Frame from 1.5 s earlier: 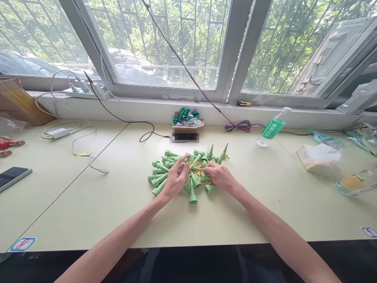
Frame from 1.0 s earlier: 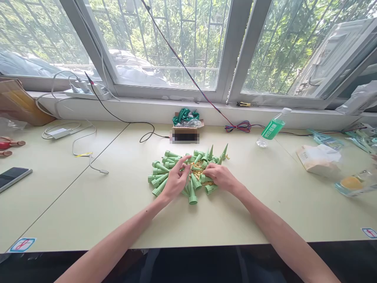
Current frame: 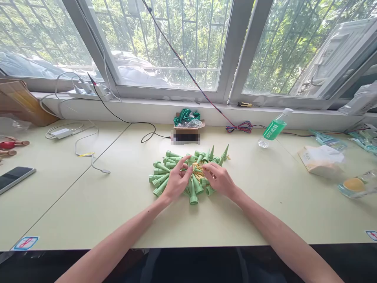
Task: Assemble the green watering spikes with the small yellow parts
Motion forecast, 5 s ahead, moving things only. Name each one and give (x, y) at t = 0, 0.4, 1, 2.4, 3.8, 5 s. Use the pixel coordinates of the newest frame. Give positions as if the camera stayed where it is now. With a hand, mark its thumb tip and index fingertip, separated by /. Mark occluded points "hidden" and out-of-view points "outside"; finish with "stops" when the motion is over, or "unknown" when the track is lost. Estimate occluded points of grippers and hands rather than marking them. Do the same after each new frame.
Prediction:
green watering spike: (188, 167) (190, 166) (192, 165) (192, 165) (195, 168) (195, 168)
left hand: (194, 167)/(192, 157) (195, 170)/(192, 157) (195, 171)/(193, 158) (196, 171)/(194, 158) (198, 175)/(198, 160) (197, 175)/(198, 161)
right hand: (205, 171)/(201, 171) (202, 174)/(201, 173) (206, 169)/(203, 167) (210, 166)/(207, 166) (205, 171)/(201, 170) (204, 172)/(203, 170)

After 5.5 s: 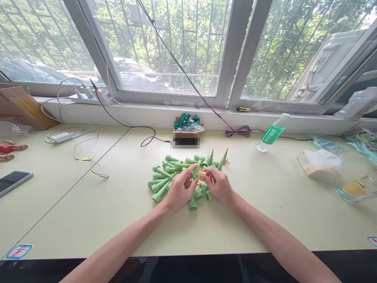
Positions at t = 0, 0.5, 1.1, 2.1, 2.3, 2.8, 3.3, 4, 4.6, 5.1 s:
right hand: (203, 176)/(202, 174) (203, 176)/(202, 174) (203, 176)/(203, 176) (203, 176)/(203, 177) (204, 175)/(204, 179) (204, 176)/(203, 178) (203, 176)/(202, 175) (204, 172)/(202, 170) (205, 169)/(203, 165) (206, 173)/(204, 170)

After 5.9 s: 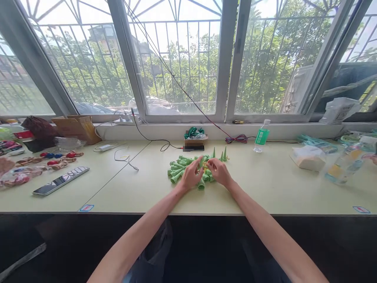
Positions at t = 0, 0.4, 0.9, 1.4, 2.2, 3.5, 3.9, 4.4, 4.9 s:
green watering spike: (201, 164) (202, 164) (203, 165) (202, 164) (203, 165) (203, 166) (205, 164) (204, 165) (209, 166)
left hand: (202, 168)/(203, 156) (203, 169)/(204, 157) (204, 169)/(205, 158) (204, 169)/(205, 158) (206, 169)/(205, 158) (206, 169)/(207, 159) (205, 167)/(206, 159) (205, 166)/(205, 165) (207, 168)/(207, 167)
right hand: (208, 164)/(208, 165) (209, 164)/(209, 167) (208, 166)/(209, 167) (208, 165)/(209, 169) (208, 165)/(209, 168) (209, 165)/(211, 170) (212, 161)/(215, 168) (209, 162)/(211, 167) (206, 167)/(206, 166)

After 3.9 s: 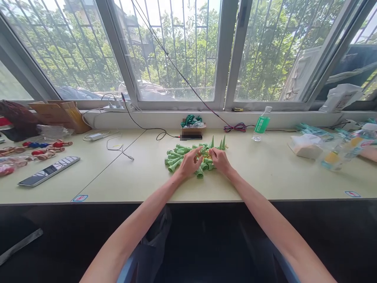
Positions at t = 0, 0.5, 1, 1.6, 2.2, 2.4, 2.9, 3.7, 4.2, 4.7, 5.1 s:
green watering spike: (202, 153) (202, 154) (206, 154) (227, 140) (226, 145) stops
left hand: (203, 156)/(203, 147) (202, 155)/(203, 154) (204, 157)/(204, 156) (203, 154)/(204, 155) (202, 154)/(204, 155) (202, 154)/(204, 156) (203, 154)/(204, 156) (203, 155)/(204, 156) (202, 155)/(204, 157) stops
right hand: (210, 150)/(212, 157) (207, 151)/(209, 155) (203, 156)/(204, 154) (226, 141)/(226, 143) (224, 148)/(225, 149) (224, 149)/(225, 149) (225, 150)/(225, 147) (228, 151)/(226, 147) (229, 145)/(230, 142) (207, 155)/(206, 157) (206, 156)/(205, 158)

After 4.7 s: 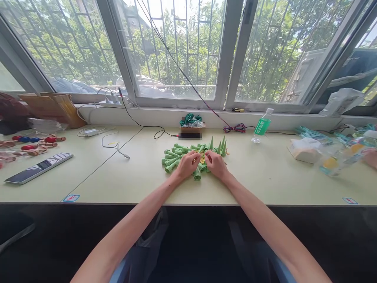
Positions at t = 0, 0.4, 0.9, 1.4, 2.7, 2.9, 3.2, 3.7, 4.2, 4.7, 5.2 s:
left hand: (201, 157)/(202, 159) (201, 158)/(202, 161) (196, 159)/(197, 163) (194, 161)/(197, 164) (195, 153)/(196, 158) (199, 154)/(199, 155) stops
right hand: (206, 156)/(204, 158) (205, 157)/(203, 159) (214, 130)/(213, 129) (199, 132)/(200, 131) (211, 146)/(208, 144) (212, 147)/(209, 145) (211, 149)/(208, 148) (208, 151)/(206, 151) (208, 152)/(205, 152) (205, 153)/(202, 146) (205, 154)/(201, 145)

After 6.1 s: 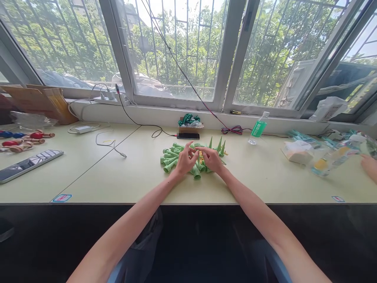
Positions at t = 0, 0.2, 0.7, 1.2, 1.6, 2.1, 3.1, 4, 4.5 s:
small yellow plastic part: hidden hidden hidden hidden hidden (201, 162) (206, 149) (203, 151) (202, 150)
right hand: (203, 152)/(195, 149) (201, 154)/(192, 151) (204, 154)/(202, 155) (201, 157)/(203, 162) (202, 159)/(202, 163) (202, 162)/(203, 164) (204, 147)/(207, 150) (202, 149)/(205, 153) (201, 148)/(203, 153)

